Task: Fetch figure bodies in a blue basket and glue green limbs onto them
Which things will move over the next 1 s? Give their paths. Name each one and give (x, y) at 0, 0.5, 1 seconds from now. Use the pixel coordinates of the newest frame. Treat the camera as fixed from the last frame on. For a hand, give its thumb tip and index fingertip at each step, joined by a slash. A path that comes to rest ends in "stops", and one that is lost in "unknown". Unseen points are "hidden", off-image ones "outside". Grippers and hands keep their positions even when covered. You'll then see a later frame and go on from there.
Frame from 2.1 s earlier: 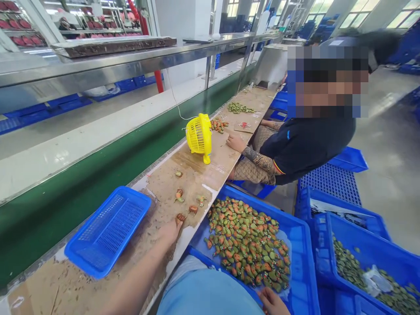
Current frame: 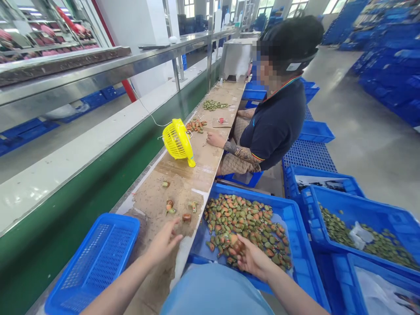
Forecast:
orange-green toy dinosaur figure: (236, 242) (260, 253) (266, 260)
brown toy figure body: (186, 217) (186, 217) (172, 207)
left hand: (181, 236)/(185, 221) (182, 213)/(181, 208) (176, 206)/(176, 204)
right hand: (231, 234)/(236, 247) (251, 254)/(255, 257) (255, 262)/(262, 267)

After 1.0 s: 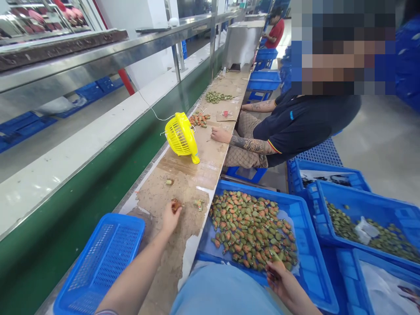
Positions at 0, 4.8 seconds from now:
orange-green toy dinosaur figure: (274, 259) (185, 230)
green-limbed toy dinosaur figure: (198, 205) (190, 226)
left hand: (180, 203)/(179, 201) (125, 270)/(122, 254)
right hand: (262, 260)/(269, 264) (200, 230)/(186, 226)

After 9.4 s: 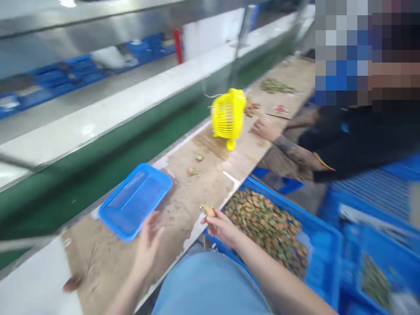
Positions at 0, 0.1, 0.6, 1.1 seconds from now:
orange-green toy dinosaur figure: (209, 211) (175, 237) outside outside
left hand: (164, 220)/(160, 211) (185, 229)/(180, 226) outside (139, 282)/(130, 284)
right hand: (203, 217)/(205, 216) (184, 244)/(185, 234) unknown

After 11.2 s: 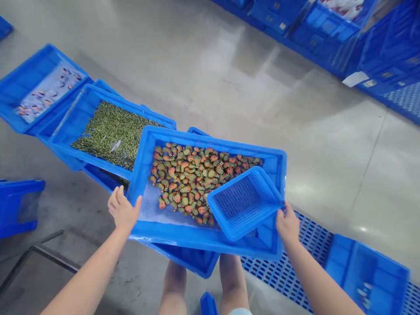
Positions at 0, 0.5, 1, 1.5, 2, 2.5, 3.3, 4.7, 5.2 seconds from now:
small blue perforated basket: (245, 203) (233, 202) (159, 179) (157, 172) (157, 172) (157, 172) (157, 172) (259, 185) (253, 172)
large blue crate of orange-green figure bodies: (207, 192) (198, 188) stops
handful of orange-green figure bodies: hidden hidden hidden hidden (209, 219) (209, 214) (159, 172) (254, 184) hidden
left hand: (141, 196)/(122, 187) (205, 207)/(204, 206) (152, 204)/(150, 202) (188, 200)/(180, 194) (201, 209)/(196, 204) (208, 207)/(205, 203) (149, 196)/(143, 194) (143, 221)/(125, 215) (149, 221)/(119, 217)
right hand: (275, 204)/(280, 200) (264, 195)/(267, 196) (235, 193)/(237, 190) (235, 189)/(239, 185) (220, 207)/(218, 208) (218, 212)/(217, 209) (227, 222)/(226, 226) (258, 196)/(281, 190) (242, 183)/(267, 170)

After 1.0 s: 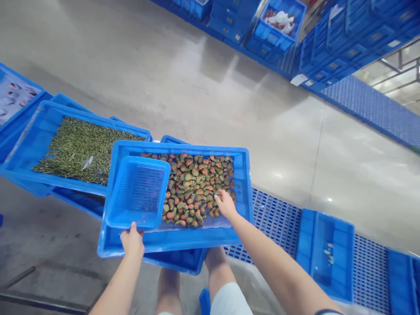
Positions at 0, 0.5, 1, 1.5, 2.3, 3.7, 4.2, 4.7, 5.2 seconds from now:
small blue perforated basket: (138, 192) (135, 186) (135, 186) (135, 186) (135, 186) (230, 182) (225, 172) (198, 196) (212, 181)
handful of orange-green figure bodies: hidden hidden (195, 221) (194, 216) (138, 185) (228, 181) hidden hidden hidden
left hand: (134, 218)/(133, 216) (172, 207)/(163, 203) (185, 213)/(181, 210) (191, 210)/(188, 207) (130, 211)/(124, 210) (127, 237)/(106, 235) (133, 236)/(99, 239) stops
right hand: (213, 192)/(215, 190) (215, 188)/(218, 184) (202, 208)/(201, 209) (200, 213)/(199, 210) (209, 221)/(209, 224) (230, 192)/(249, 184) (217, 183)/(236, 168) (214, 217)/(214, 189) (217, 197)/(219, 174)

